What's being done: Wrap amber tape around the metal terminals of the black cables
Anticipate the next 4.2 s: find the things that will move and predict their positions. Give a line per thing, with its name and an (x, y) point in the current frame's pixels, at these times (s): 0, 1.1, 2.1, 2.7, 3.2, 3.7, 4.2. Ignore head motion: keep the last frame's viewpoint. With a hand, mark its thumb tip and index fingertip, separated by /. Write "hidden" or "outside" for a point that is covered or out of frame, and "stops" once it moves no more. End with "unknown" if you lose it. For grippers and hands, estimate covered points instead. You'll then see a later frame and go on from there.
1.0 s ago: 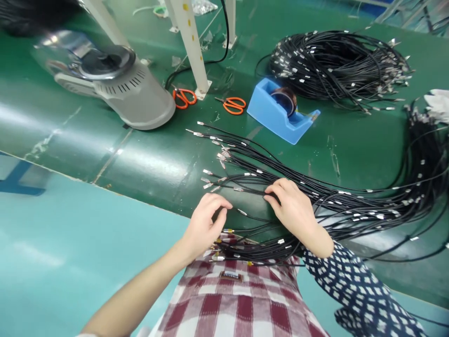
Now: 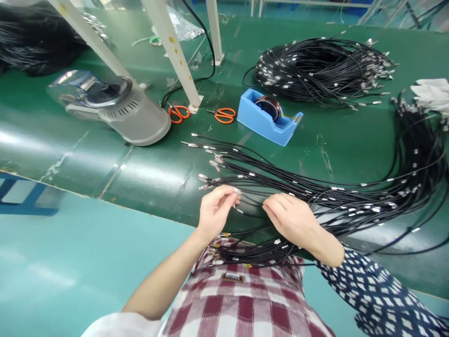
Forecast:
black cable with metal terminal: (257, 205) (282, 215) (296, 226) (297, 226) (297, 227) (286, 228) (270, 230)
piece of amber tape: hidden hidden hidden (295, 122) (295, 121) (286, 167) (275, 204)
left hand: (236, 196)/(238, 195) (272, 204)/(278, 216) (275, 206)/(282, 211) (275, 206)/(282, 214) (274, 207)/(281, 214) (268, 200)/(271, 203) (272, 205)/(270, 209)
right hand: (268, 207)/(268, 210) (268, 199)/(268, 206) (294, 115)/(293, 119) (299, 125)/(305, 126) (301, 125)/(301, 127) (287, 164)/(284, 169) (278, 200)/(274, 210)

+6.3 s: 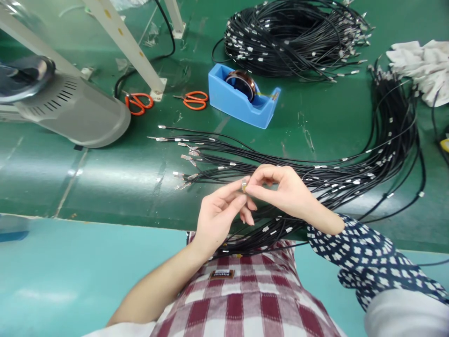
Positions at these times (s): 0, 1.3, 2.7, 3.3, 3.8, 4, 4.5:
piece of amber tape: (243, 187) (244, 188) (244, 188) (247, 192) (238, 207) hidden hidden
left hand: (248, 196)/(251, 180) (249, 193)/(248, 197) (247, 191)/(250, 200) (250, 194)/(249, 196) (244, 205)/(240, 216) (230, 212)/(233, 216) (227, 217)/(232, 214)
right hand: (246, 186)/(251, 193) (244, 188)/(246, 189) (245, 188)/(248, 191) (243, 184)/(248, 189) (243, 182)/(242, 183) (242, 185)/(247, 185) (250, 191)/(243, 193)

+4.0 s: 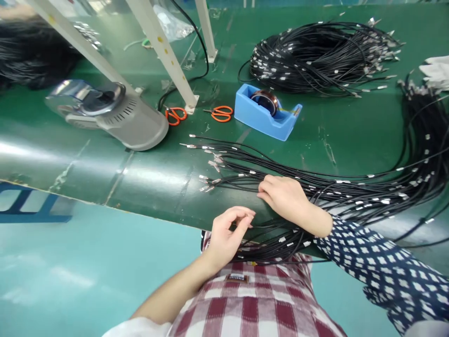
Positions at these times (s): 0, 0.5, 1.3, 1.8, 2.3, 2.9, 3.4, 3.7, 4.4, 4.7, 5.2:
black cable with metal terminal: hidden (257, 200) (268, 212) (268, 231) (268, 244) (269, 243) (271, 246) (271, 245) (279, 260) (269, 250) (268, 247)
piece of amber tape: hidden hidden hidden hidden hidden hidden (295, 113) (294, 114) (292, 135) (281, 173) (272, 207)
left hand: (249, 217)/(252, 221) (246, 222)/(249, 220) (245, 177)/(250, 182) (275, 202)/(271, 208) (272, 196)/(270, 204) (273, 196)/(270, 204) (274, 199)/(271, 205) (275, 198)/(272, 206) (277, 209)/(273, 211) (269, 200)/(266, 202) (273, 206)/(266, 212)
right hand: (260, 193)/(265, 193) (270, 199)/(262, 201) (282, 222)/(283, 230) (260, 182)/(261, 187) (299, 104)/(297, 109) (290, 107)/(294, 110) (298, 114)/(303, 118) (298, 115)/(302, 119) (295, 123)/(296, 124) (284, 166)/(280, 171) (279, 203)/(278, 214)

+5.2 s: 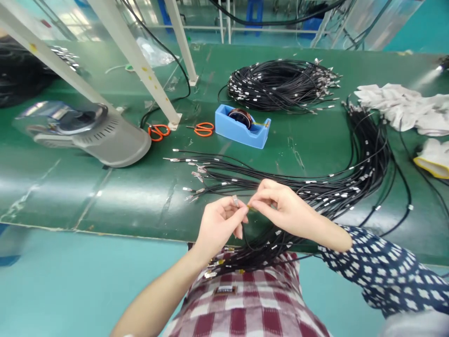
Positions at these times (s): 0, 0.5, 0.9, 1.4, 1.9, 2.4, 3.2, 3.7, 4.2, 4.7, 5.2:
black cable with metal terminal: (248, 243) (248, 241) (249, 242) (253, 250) (253, 251) (253, 250) (247, 240) (245, 239) stops
left hand: (250, 205)/(245, 213) (247, 206)/(242, 213) (249, 206)/(246, 211) (252, 213)/(249, 195) (250, 216)/(250, 196) (251, 217)/(251, 196) (244, 205)/(241, 205) (242, 202)/(238, 204) (248, 211)/(240, 204) (246, 208)/(245, 214) (247, 209)/(240, 212)
right hand: (255, 202)/(255, 213) (258, 190)/(248, 195) (251, 206)/(253, 212) (250, 206)/(254, 211) (248, 208)/(252, 214) (249, 208)/(252, 213) (248, 205)/(247, 212) (243, 206)/(244, 206) (245, 204)/(247, 209) stops

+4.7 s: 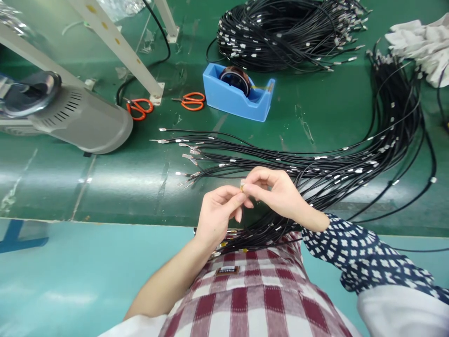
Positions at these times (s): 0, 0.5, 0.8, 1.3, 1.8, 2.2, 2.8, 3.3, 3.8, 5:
black cable with metal terminal: (246, 225) (245, 223) (248, 225) (251, 227) (252, 226) (248, 230) (235, 223) (247, 231) hidden hidden
black cable with metal terminal: hidden hidden hidden hidden hidden hidden hidden hidden (242, 189) (241, 229)
piece of amber tape: (243, 187) (241, 188) (243, 191) (243, 191) (244, 195) (241, 192) (215, 195) hidden hidden hidden
left hand: (246, 193)/(247, 199) (248, 194)/(240, 197) (249, 198)/(246, 202) (245, 194)/(249, 203) (244, 195)/(253, 200) (246, 194)/(251, 203) (220, 196)/(216, 196) (234, 230)/(232, 236) (213, 180)/(215, 180) (230, 192)/(233, 205)
right hand: (242, 187)/(247, 191) (244, 187)/(247, 193) (243, 192)/(248, 195) (245, 189)/(249, 192) (241, 186)/(242, 193) (257, 165)/(240, 180) (325, 156)/(309, 223) (262, 182)/(264, 188) (257, 188)/(262, 192) (232, 190)/(232, 194)

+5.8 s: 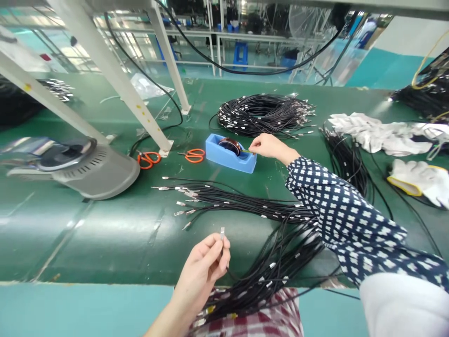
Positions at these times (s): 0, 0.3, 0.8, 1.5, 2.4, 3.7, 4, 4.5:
black cable with metal terminal: (240, 279) (241, 279) (240, 278) (238, 277) (239, 272) (232, 265) (230, 279) (230, 281)
piece of amber tape: hidden hidden (253, 153) (254, 153) (245, 202) (224, 241) (229, 232) (224, 240)
left hand: (224, 237)/(227, 247) (225, 238)/(227, 247) (225, 237)/(227, 247) (227, 240)/(231, 252) (221, 234)/(223, 236) (225, 239)/(220, 243) (222, 240)/(217, 242) (224, 245)/(223, 231)
right hand: (252, 150)/(252, 154) (250, 151)/(251, 151) (256, 152)/(259, 153) (257, 154)/(260, 155) (247, 199)/(245, 203) (226, 243)/(226, 242) (231, 234)/(232, 236) (226, 240)/(228, 244)

